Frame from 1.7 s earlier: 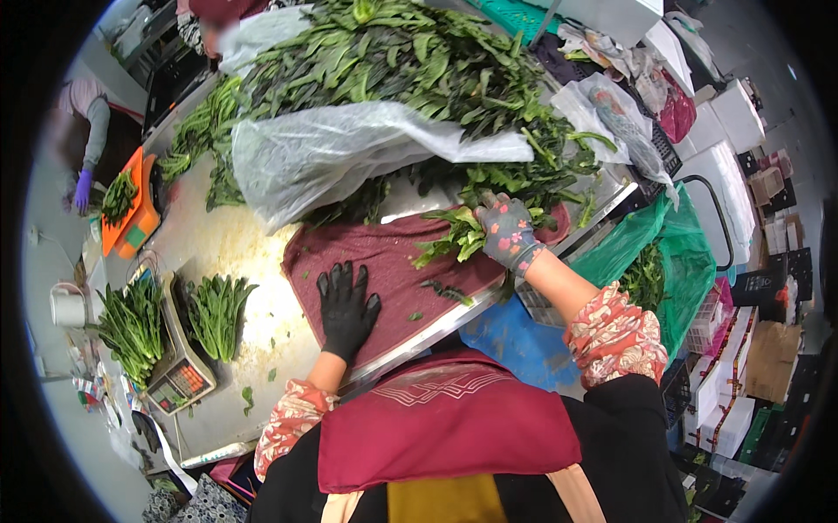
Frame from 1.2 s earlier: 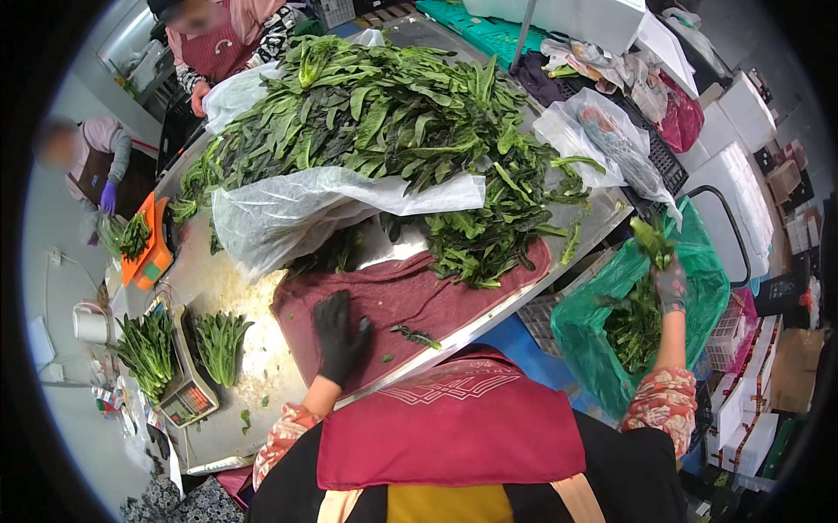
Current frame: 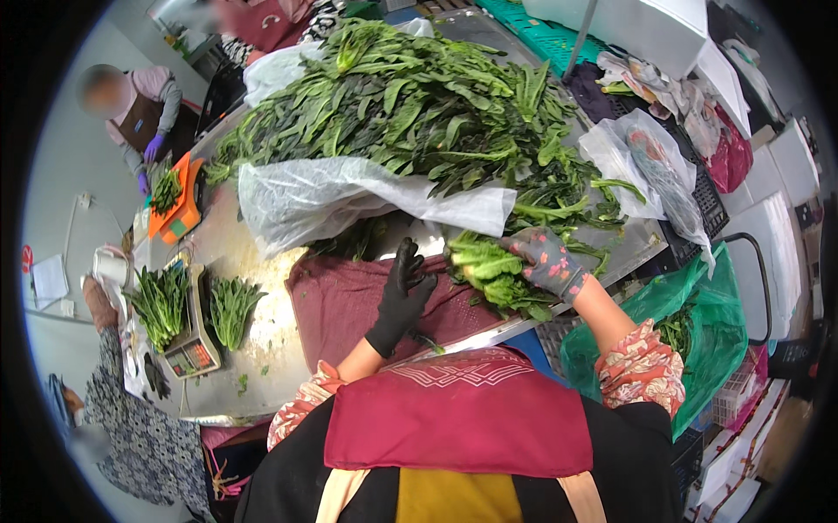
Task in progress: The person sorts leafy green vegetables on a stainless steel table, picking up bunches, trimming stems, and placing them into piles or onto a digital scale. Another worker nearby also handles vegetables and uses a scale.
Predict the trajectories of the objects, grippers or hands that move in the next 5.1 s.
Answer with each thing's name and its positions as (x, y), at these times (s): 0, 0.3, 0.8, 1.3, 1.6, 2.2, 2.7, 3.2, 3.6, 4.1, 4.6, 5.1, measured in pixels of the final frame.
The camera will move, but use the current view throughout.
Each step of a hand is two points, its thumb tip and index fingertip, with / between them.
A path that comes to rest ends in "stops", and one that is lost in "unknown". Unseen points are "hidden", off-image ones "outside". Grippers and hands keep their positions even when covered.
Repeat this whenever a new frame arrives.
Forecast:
bunch of leafy greens: (487, 269) (440, 281) (391, 261) (414, 263) (392, 273) (384, 284) (379, 294) (349, 314) (324, 310) (353, 318) (358, 319) (340, 322)
left hand: (431, 280)/(407, 243) (446, 313)/(427, 260) (403, 316)/(390, 292) (359, 316)/(364, 303) (400, 342)/(404, 320) (401, 332)/(404, 313) (384, 319)/(404, 306) (364, 333)/(374, 313) (339, 331)/(345, 312) (375, 346)/(378, 329) (383, 346)/(388, 329) (364, 344)/(370, 325)
right hand: (526, 271)/(504, 243) (462, 276)/(441, 265) (433, 294)/(422, 284) (451, 284)/(446, 271) (433, 305)/(431, 286) (443, 291)/(446, 271) (412, 327)/(410, 303) (427, 326)/(416, 309) (427, 301)/(427, 276) (442, 299)/(446, 282) (422, 342)/(410, 324) (440, 308)/(435, 294)

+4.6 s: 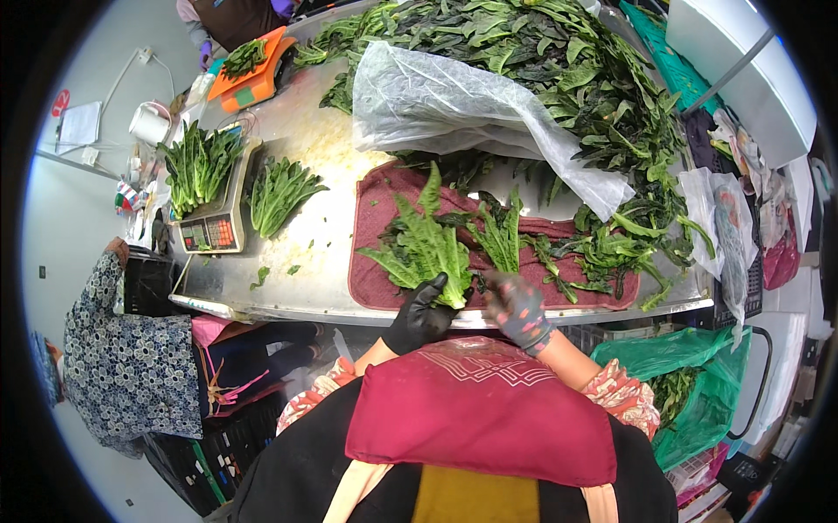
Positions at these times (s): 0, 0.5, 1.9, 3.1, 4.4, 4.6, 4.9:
bunch of leafy greens: (422, 251) (405, 248) (315, 190) stops
large translucent white plastic bag: (465, 110) (465, 110) (465, 110) (499, 228) (730, 230) stops
left hand: (442, 288)/(451, 273) (427, 280)/(439, 262) (325, 224)/(297, 200) (484, 146)/(501, 107) (480, 151)/(499, 106) (486, 150)/(499, 96) (560, 275)/(598, 237)
right hand: (492, 298)/(489, 276) (526, 271)/(515, 255) (450, 271)/(442, 255) (523, 298)/(517, 285) (694, 244)/(700, 233) (675, 250)/(684, 234) (587, 274)/(581, 249)

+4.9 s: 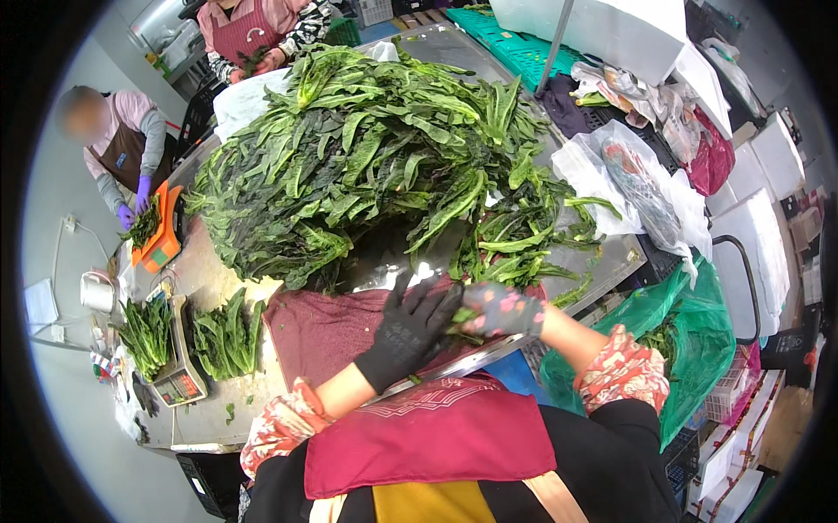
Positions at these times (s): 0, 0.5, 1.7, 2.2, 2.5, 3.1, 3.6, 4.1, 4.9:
small bunch of leafy greens: hidden hidden (388, 313) (400, 307) (405, 305) (369, 307) stops
large handful of trimmed leaves and stems: (520, 239) (520, 239) (520, 239) (520, 239) (520, 239) (549, 249) (544, 258) (551, 224) (680, 262)
left hand: (439, 335)/(453, 290) (409, 339)/(408, 316) (423, 338)/(428, 320) (410, 307)/(440, 306) (419, 330)/(434, 324) (373, 327)/(388, 319) (373, 326)/(388, 322) stops
right hand: (459, 326)/(450, 303) (527, 254)/(528, 232) (449, 342)/(437, 329) (502, 263)/(488, 254) (472, 284)/(455, 268) (526, 196)/(517, 182) (544, 296)/(541, 242) (555, 245)/(559, 202) (676, 276)/(701, 257)

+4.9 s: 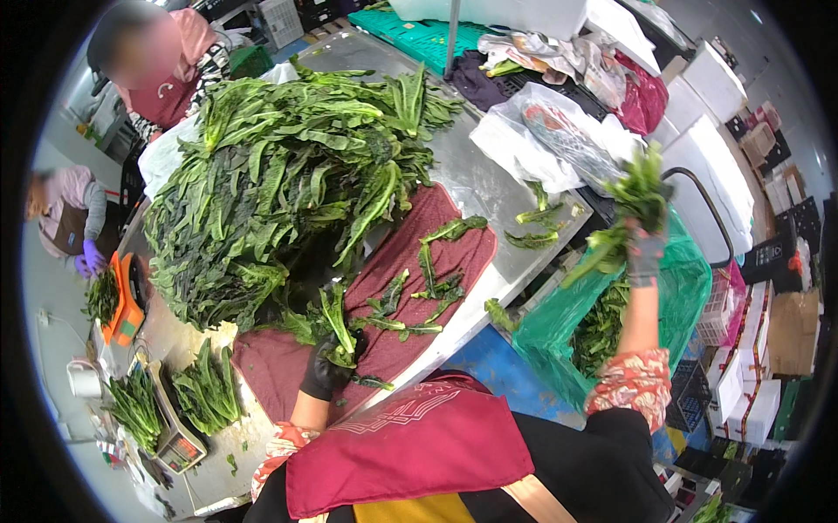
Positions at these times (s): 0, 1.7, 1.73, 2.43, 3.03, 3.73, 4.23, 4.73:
small bunch of leafy greens: (325, 323) (324, 329) (323, 331) (292, 358) stops
small handful of torn leaves: (537, 220) (508, 244) (512, 246) (449, 269) (414, 285) (439, 297) (431, 275) (573, 236)
left hand: (332, 337)/(344, 331) (333, 344)/(346, 333) (331, 348)/(344, 336) (303, 377)/(313, 368) stops
right hand: (629, 221)/(652, 196) (526, 259)/(528, 245) (529, 258)/(530, 245) (450, 275)/(444, 262) (421, 292)/(417, 268) (465, 313)/(457, 282) (455, 293)/(451, 259) (579, 226)/(572, 222)

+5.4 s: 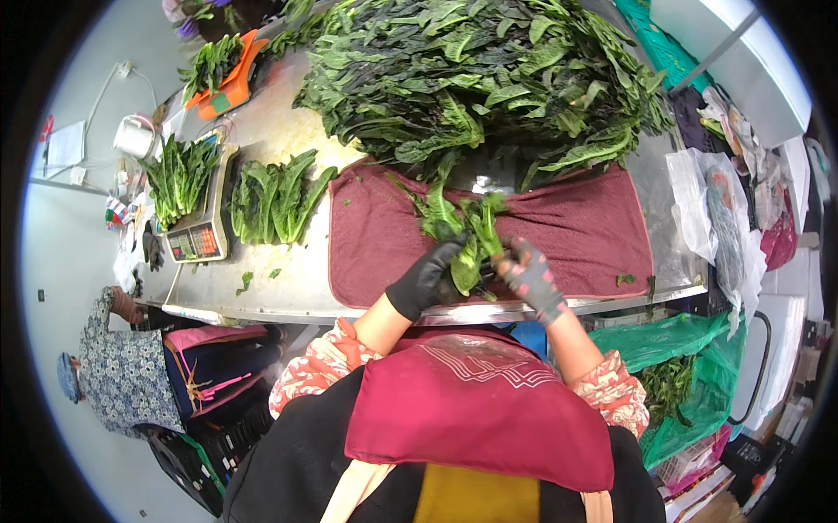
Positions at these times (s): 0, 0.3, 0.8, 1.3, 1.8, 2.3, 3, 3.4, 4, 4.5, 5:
small bunch of leafy greens: (461, 231) (418, 236) (456, 231) (456, 234) (456, 242) (456, 247) (449, 254) (447, 253) (440, 247) (418, 239) (415, 244)
dark wilted leaves: hidden hidden hidden hidden hidden hidden (498, 255) (507, 253) (560, 250) (642, 257) (642, 257)
left hand: (461, 242)/(489, 242) (418, 229)/(454, 229) (433, 245)/(453, 230) (456, 271)/(481, 260) (461, 278)/(474, 267) (468, 299)/(484, 282) (475, 292)/(483, 280) (467, 276)/(478, 267) (460, 267)/(473, 256) (433, 264)/(445, 247) (471, 291)/(475, 267)
right hand: (505, 265)/(508, 244) (500, 252)/(515, 227) (492, 281)/(482, 269) (488, 278)/(489, 264) (508, 271)/(502, 268) (489, 285)/(488, 277) (493, 284)/(495, 281) (499, 281)/(499, 270) (541, 266)/(538, 264) (494, 245)/(514, 205) (474, 293)/(479, 250)

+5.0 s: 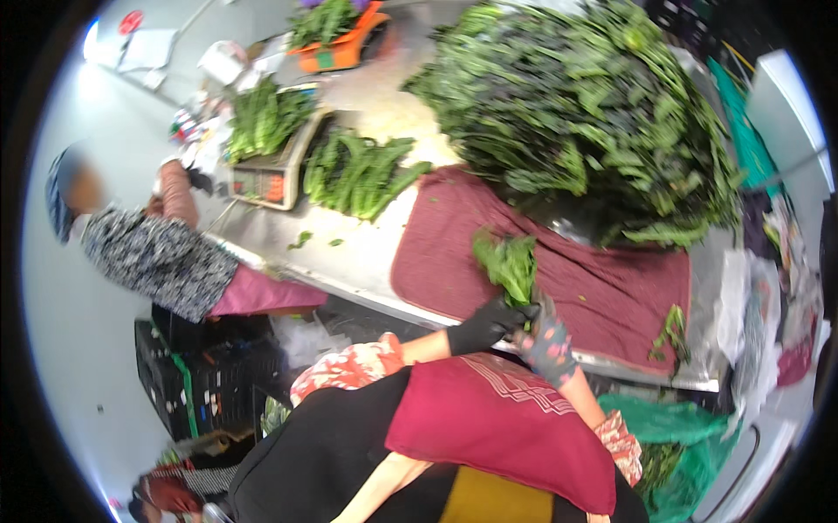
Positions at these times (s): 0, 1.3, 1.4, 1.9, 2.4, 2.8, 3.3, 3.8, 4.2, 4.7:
small bunch of leafy greens: (508, 265) (378, 162) (383, 162) (393, 181) stops
bunch of broad leafy greens: hidden hidden hidden (696, 192) (753, 243) (607, 272) (562, 260) (552, 252) (599, 250) (581, 268)
single wilted leaf: hidden hidden hidden hidden hidden hidden hidden hidden (655, 291) (732, 362)
left hand: (527, 322)/(537, 302) (368, 184)/(353, 158) (377, 195)/(364, 169) (447, 244)/(444, 215) (503, 266)/(510, 238) (571, 292)/(583, 290) (545, 293)/(551, 275) (551, 323)/(571, 313) (580, 297)/(601, 298) (565, 327)/(593, 313)
right hand: (527, 324)/(545, 287) (657, 269)/(703, 260) (664, 253)/(712, 241) (691, 187)/(713, 159) (762, 257)/(764, 234) (616, 267)/(608, 253) (572, 305)/(583, 296) (547, 316)/(558, 295) (616, 323)/(615, 307) (606, 331)/(594, 322)

